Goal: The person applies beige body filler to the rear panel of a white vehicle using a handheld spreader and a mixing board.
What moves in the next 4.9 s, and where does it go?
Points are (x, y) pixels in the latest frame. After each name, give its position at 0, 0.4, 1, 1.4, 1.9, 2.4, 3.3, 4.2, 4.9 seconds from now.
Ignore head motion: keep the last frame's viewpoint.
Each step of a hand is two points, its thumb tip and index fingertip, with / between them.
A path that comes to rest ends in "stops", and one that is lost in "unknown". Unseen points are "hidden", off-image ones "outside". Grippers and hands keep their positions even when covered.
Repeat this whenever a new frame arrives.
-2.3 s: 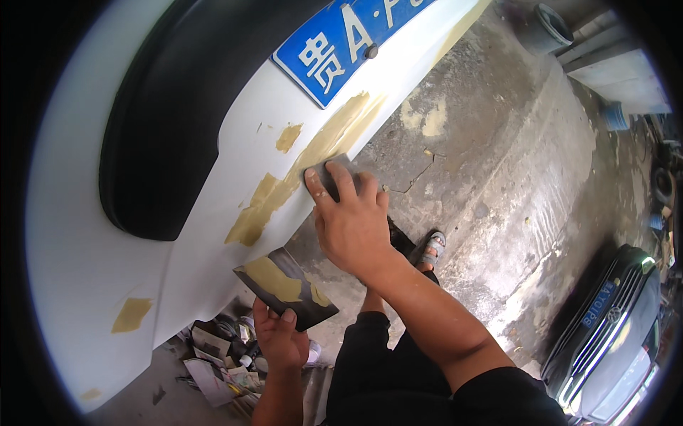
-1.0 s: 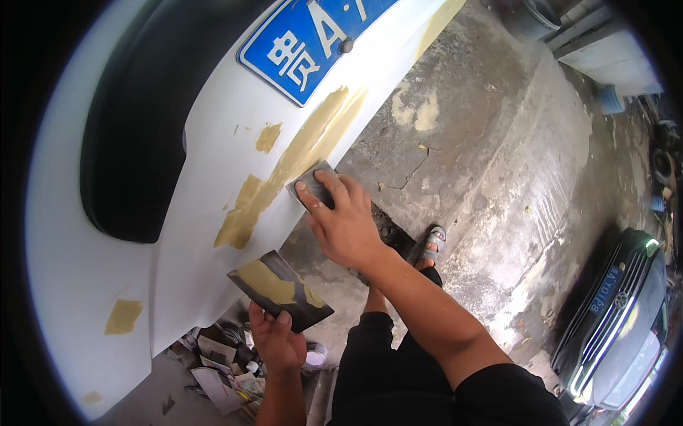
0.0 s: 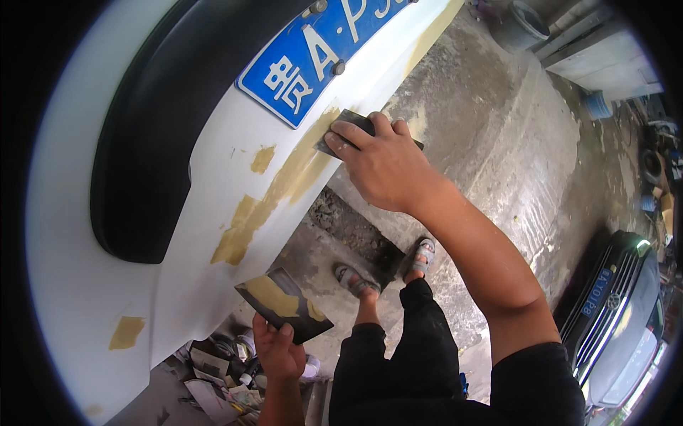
metal mixing board with beige filler: (284, 305) (287, 302) (281, 281) (302, 267) (244, 279) (231, 266) (230, 263) stops
gray metal filler spreader: (368, 140) (357, 146) (378, 279) (371, 243) (348, 197) (305, 201) (295, 219) (325, 165) (346, 136)
left hand: (290, 329)/(267, 295) (292, 326)/(270, 293) (294, 309)/(263, 276) (324, 294)/(292, 272) (260, 294)/(229, 283) (245, 282)/(216, 269) (243, 281)/(213, 266) (241, 280)/(212, 268) (238, 280)/(209, 269)
right hand: (359, 161)/(337, 134) (348, 170)/(329, 141) (377, 296)/(360, 274) (384, 275)/(368, 257) (354, 220)/(340, 199) (313, 220)/(296, 203) (301, 236)/(284, 220) (331, 187)/(314, 168) (350, 158)/(336, 139)

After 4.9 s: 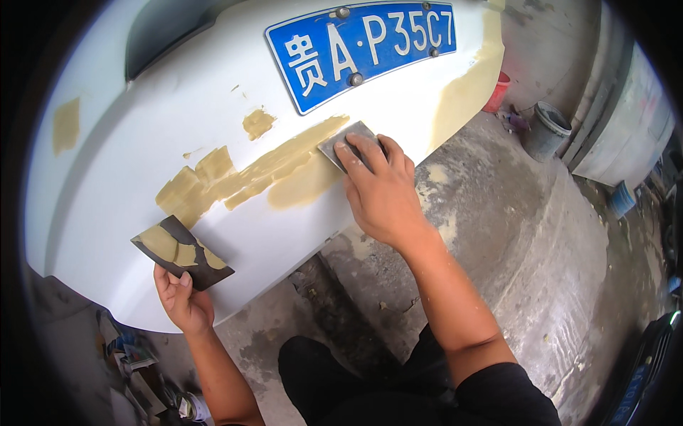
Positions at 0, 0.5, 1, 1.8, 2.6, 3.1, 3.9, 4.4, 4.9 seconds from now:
metal mixing board with beige filler: (181, 252) (183, 252) (181, 254) (252, 255) (176, 267) (173, 270) (173, 277) stops
gray metal filler spreader: (353, 150) (369, 139) (379, 143) (325, 277) (285, 209) (259, 222) (316, 184) (317, 187) (310, 190)
left hand: (184, 277)/(165, 247) (183, 277)/(164, 248) (182, 278)/(163, 250) (257, 287)/(236, 246) (178, 290)/(158, 259) (177, 293)/(157, 260) (175, 300)/(156, 268) stops
right hand: (355, 182)/(342, 149) (370, 168)/(358, 136) (381, 167)/(370, 138) (335, 307)/(317, 282) (273, 233)/(277, 192) (248, 246)/(251, 205) (290, 209)/(305, 167) (286, 217)/(301, 176) (286, 215)/(299, 176)

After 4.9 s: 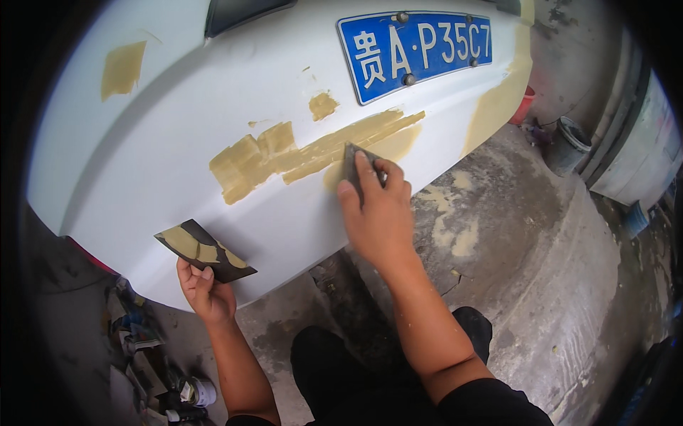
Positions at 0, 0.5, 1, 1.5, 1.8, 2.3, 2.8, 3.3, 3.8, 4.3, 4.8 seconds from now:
metal mixing board with beige filler: (205, 251) (296, 299) (265, 320) (256, 314) (261, 320) (275, 322) (290, 320) (340, 309) (296, 284) stops
gray metal filler spreader: (364, 175) (326, 255) (257, 276) (248, 275) (252, 280) (266, 283) (282, 280) (350, 272) (437, 130) (398, 162) (365, 180)
left hand: (206, 273)/(189, 240) (280, 317)/(286, 277) (260, 332)/(258, 294) (251, 329)/(250, 294) (255, 335)/(256, 303) (266, 340)/(265, 304) (281, 336)/(282, 300) (328, 323)/(339, 282) (292, 306)/(286, 265) stops
right hand: (338, 196)/(354, 161) (344, 257)/(313, 225) (311, 205)/(319, 155) (366, 185)/(346, 142) (417, 154)/(405, 114) (413, 155)/(416, 112) (408, 159)/(410, 114) (372, 268)/(341, 255) (424, 146)/(433, 120) (387, 179)/(398, 144) (359, 197)/(368, 160)

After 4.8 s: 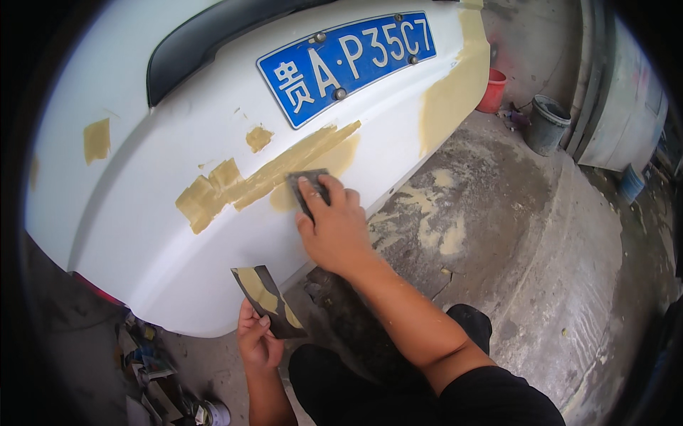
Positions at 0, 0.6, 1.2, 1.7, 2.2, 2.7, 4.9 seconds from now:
metal mixing board with beige filler: (268, 301) (215, 263) (200, 256) (206, 255) (281, 278) (281, 273) (192, 266)
gray metal filler spreader: (313, 195) (365, 160) (384, 137) (370, 148) (333, 293) (353, 307) (318, 210)
left hand: (266, 320)/(258, 286) (216, 286)/(201, 255) (202, 277)/(188, 249) (206, 274)/(194, 248) (279, 301)/(262, 268) (291, 306)/(270, 271) (193, 281)/(181, 265)
right hand: (309, 212)/(313, 176) (349, 178)/(359, 147) (370, 156)/(379, 130) (359, 170)/(363, 142) (342, 312)/(323, 290) (364, 306)/(357, 294) (324, 235)/(304, 204)

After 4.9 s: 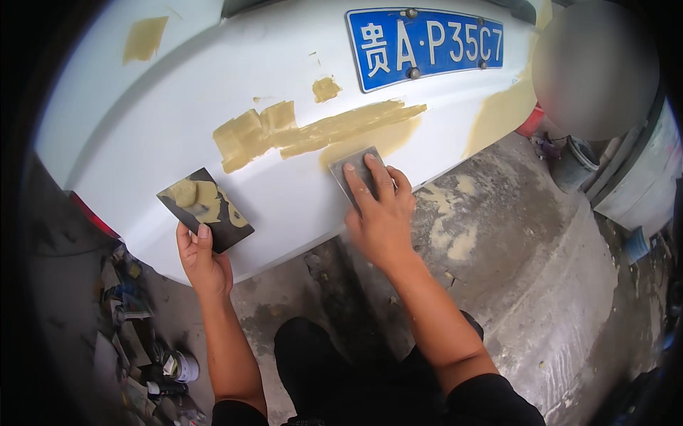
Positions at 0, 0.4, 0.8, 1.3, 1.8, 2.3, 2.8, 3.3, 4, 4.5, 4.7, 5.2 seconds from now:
metal mixing board with beige filler: (206, 209) (208, 209) (208, 208) (208, 209) (208, 209) (209, 211) (266, 284) (315, 329) stops
gray metal filler spreader: (362, 181) (338, 183) (333, 180) (327, 189) (321, 192) (337, 193) (342, 189) (333, 189) (333, 203) (352, 199) (344, 180) (331, 198)
left hand: (204, 226)/(194, 206) (206, 226)/(197, 205) (206, 225)/(197, 204) (207, 226)/(197, 205) (206, 226)/(197, 206) (205, 228)/(195, 205) (259, 297)/(254, 277) (308, 339)/(310, 322) stops
right hand: (360, 208)/(350, 171) (338, 211)/(325, 172) (330, 209)/(320, 170) (324, 218)/(313, 178) (321, 222)/(308, 182) (338, 219)/(325, 183) (343, 216)/(332, 181) (330, 216)/(318, 179) (334, 228)/(324, 190) (350, 224)/(342, 191) (337, 213)/(330, 173) (323, 224)/(318, 184)

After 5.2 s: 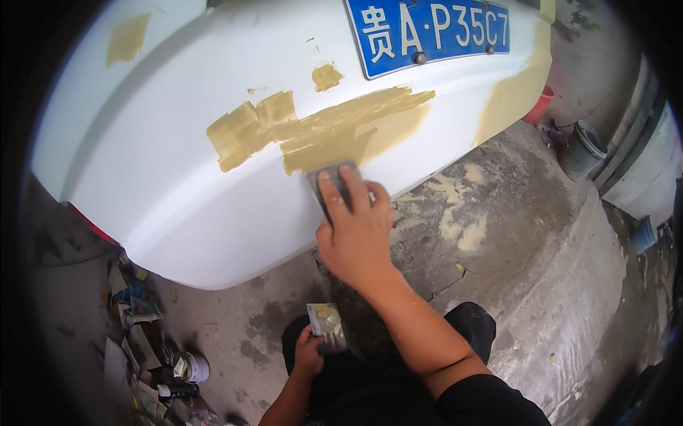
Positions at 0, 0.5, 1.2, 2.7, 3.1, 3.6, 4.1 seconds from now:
metal mixing board with beige filler: (327, 327) (326, 327) (327, 328) (327, 336) (325, 291) (346, 287) (348, 276)
gray metal filler spreader: (339, 193) (340, 201) (399, 169) (345, 201) (389, 253) (380, 271) (377, 260)
left hand: (322, 338)/(321, 322) (322, 338)/(321, 321) (322, 340)/(321, 323) (324, 350)/(321, 331) (323, 314)/(311, 285) (351, 316)/(329, 283) (357, 306)/(335, 276)
right hand: (332, 221)/(325, 178) (340, 226)/(334, 185) (391, 198)/(388, 159) (337, 227)/(337, 189) (388, 277)/(382, 245) (393, 298)/(381, 280) (388, 292)/(376, 274)

